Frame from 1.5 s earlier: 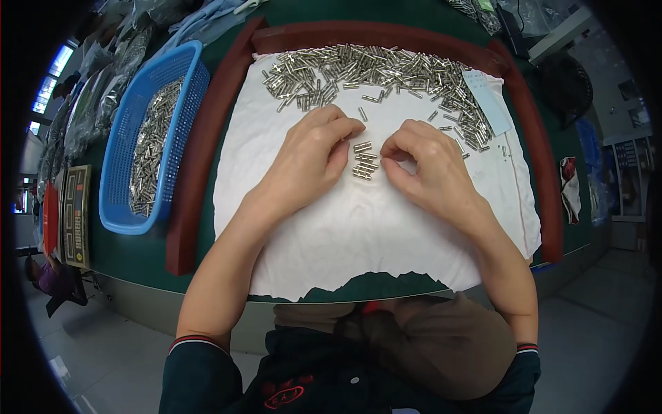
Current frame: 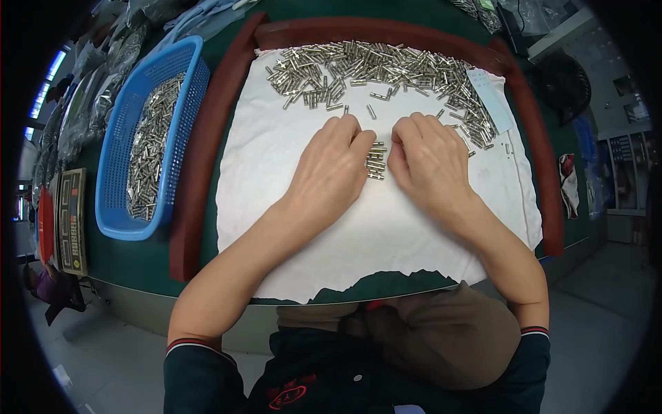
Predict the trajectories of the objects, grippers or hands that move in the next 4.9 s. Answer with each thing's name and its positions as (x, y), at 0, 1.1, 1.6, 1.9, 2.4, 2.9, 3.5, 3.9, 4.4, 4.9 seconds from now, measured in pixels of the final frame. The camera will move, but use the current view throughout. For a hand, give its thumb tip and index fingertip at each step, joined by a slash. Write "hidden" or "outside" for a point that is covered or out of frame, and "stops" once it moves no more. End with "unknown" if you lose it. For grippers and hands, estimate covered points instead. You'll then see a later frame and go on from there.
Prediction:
bunch of small silver metal pins: (376, 161) (375, 164) (375, 164) (375, 164) (375, 164) (374, 168) (373, 174) stops
bunch of small silver metal pins: hidden hidden (367, 118) (374, 122) (373, 136) (371, 142) (373, 150) stops
left hand: (350, 160)/(368, 139) (328, 136)/(335, 131) (338, 135)/(348, 119) (345, 140)/(358, 123) (346, 140)/(359, 126) (350, 142)/(358, 133) (345, 160)/(353, 152) (354, 175)/(355, 170) (343, 168)/(345, 164) (345, 168)/(344, 165)
right hand: (398, 145)/(398, 141) (369, 112)/(378, 103) (373, 122)/(368, 113) (391, 121)/(384, 113) (388, 128)/(378, 125) (387, 138)/(387, 135) (399, 160)/(390, 150) (393, 179)/(395, 177) (398, 198)/(393, 189) (401, 212)/(405, 203)

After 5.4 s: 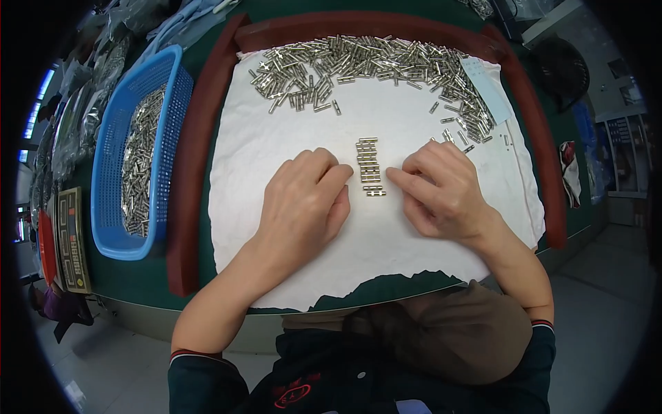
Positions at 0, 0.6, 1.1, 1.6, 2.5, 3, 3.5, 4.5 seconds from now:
left hand: (331, 191)/(342, 179) (322, 211)/(357, 189) (323, 213)/(359, 186) (321, 210)/(359, 179) (318, 207)/(360, 171) (317, 201)/(356, 158) (337, 189)/(355, 145) (328, 185)/(360, 162)
right hand: (408, 191)/(395, 178) (412, 207)/(390, 189) (405, 206)/(388, 186) (403, 199)/(387, 177) (402, 199)/(383, 171) (405, 192)/(379, 158) (401, 188)/(380, 149) (418, 169)/(397, 141)

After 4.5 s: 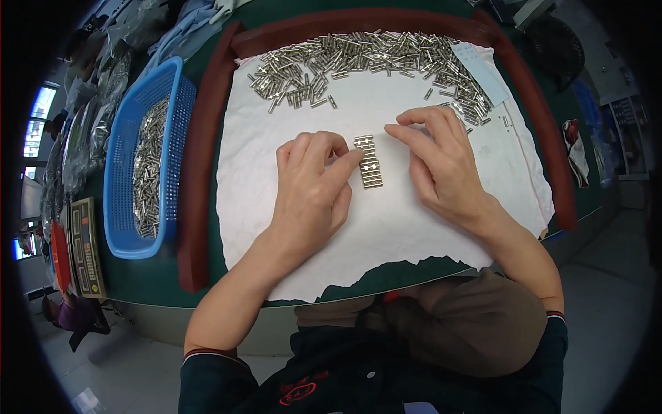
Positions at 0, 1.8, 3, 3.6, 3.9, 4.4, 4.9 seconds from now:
bunch of small silver metal pins: (370, 173) (370, 173) (370, 173) (370, 173) (370, 173) (371, 179) (375, 190)
left hand: (329, 179)/(358, 154) (324, 147)/(336, 124) (336, 147)/(346, 130) (340, 177)/(349, 167) (336, 185)/(356, 161) (342, 185)/(358, 169) (354, 206)/(358, 175)
right hand: (417, 158)/(393, 131) (372, 123)/(360, 117) (376, 131)/(374, 131) (385, 115)/(380, 113) (380, 113)/(376, 111) (378, 114)/(375, 111) (377, 107)/(375, 103)

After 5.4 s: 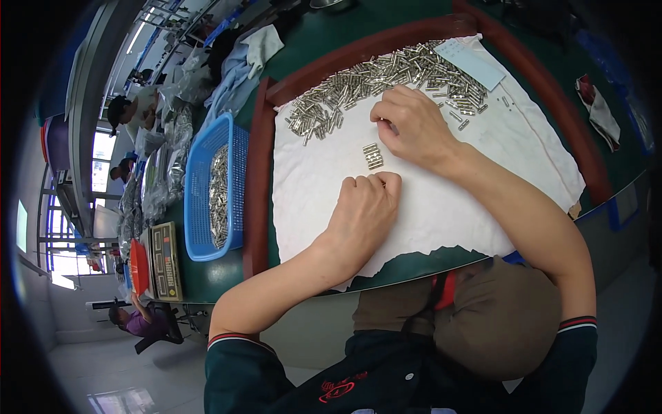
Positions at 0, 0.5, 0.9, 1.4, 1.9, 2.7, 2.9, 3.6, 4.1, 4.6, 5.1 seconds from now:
bunch of small silver metal pins: hidden hidden hidden hidden hidden hidden hidden hidden hidden (329, 116) (356, 124)
left hand: (369, 199)/(372, 185) (373, 190)/(374, 179) (367, 187)/(369, 181) (202, 189)/(192, 185) (341, 175)/(340, 157) (375, 161)/(375, 144) (378, 163)/(382, 145) (315, 165)/(314, 161) (236, 182)/(230, 172) (326, 138)/(319, 125) (348, 134)/(347, 117)
right hand: (382, 123)/(379, 122) (383, 124)/(380, 124) (382, 126)/(379, 126) (388, 127)/(383, 127) (388, 120)/(383, 119) (397, 113)/(392, 111) (400, 105)/(395, 104) (401, 101)/(396, 99) (397, 112)/(392, 111) (355, 113)/(343, 112) (364, 121)/(358, 116)

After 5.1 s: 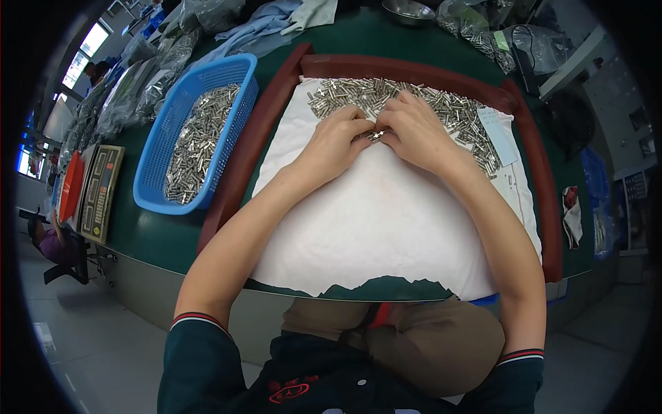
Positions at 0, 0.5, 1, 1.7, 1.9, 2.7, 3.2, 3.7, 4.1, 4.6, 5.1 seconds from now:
bunch of small silver metal pins: (375, 136) (397, 183) (390, 183) (390, 182) (392, 183) (390, 177) (388, 178) (392, 179) (389, 178) (389, 178) (388, 186)
left hand: (364, 141)/(370, 125) (381, 181)/(395, 169) (370, 173)/(379, 160) (363, 168)/(363, 162) (358, 154)/(358, 149) (374, 154)/(376, 150) (366, 157)/(370, 153) (369, 172)/(377, 163) (363, 164)/(376, 145) (366, 166)/(386, 149) (365, 175)/(381, 158)
right hand: (384, 137)/(380, 130) (414, 193)/(413, 187) (410, 190)/(410, 184) (394, 164)/(398, 159) (396, 165)/(398, 158) (405, 156)/(404, 153) (402, 163)/(404, 162) (412, 170)/(412, 167) (411, 173)/(411, 171) (414, 164)/(412, 159) (407, 180)/(405, 176)

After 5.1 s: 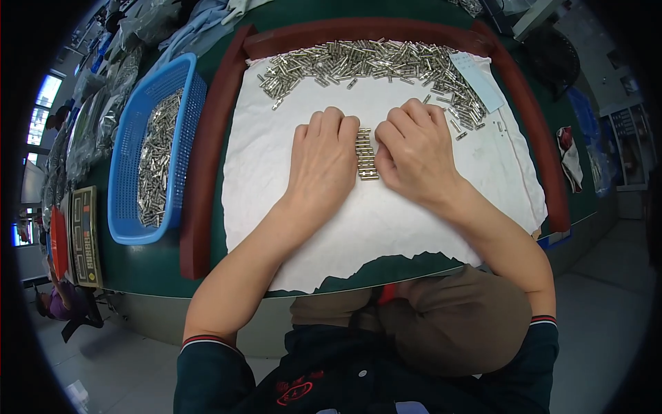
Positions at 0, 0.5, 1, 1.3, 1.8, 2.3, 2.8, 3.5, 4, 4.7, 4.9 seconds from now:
left hand: (338, 148)/(352, 126) (337, 144)/(346, 120) (341, 139)/(349, 124) (341, 135)/(350, 123) (335, 179)/(347, 166) (328, 193)/(348, 179) (332, 195)/(351, 181) (331, 195)/(359, 175) (335, 202)/(360, 184) (329, 194)/(356, 172) (329, 195)/(357, 176)
right hand: (385, 144)/(383, 141) (386, 139)/(386, 135) (379, 131)/(382, 129) (375, 131)/(374, 128) (394, 135)/(396, 134) (398, 194)/(401, 190) (395, 190)/(394, 184) (394, 190)/(383, 176) (397, 198)/(383, 185) (396, 183)/(376, 170) (393, 186)/(380, 171)

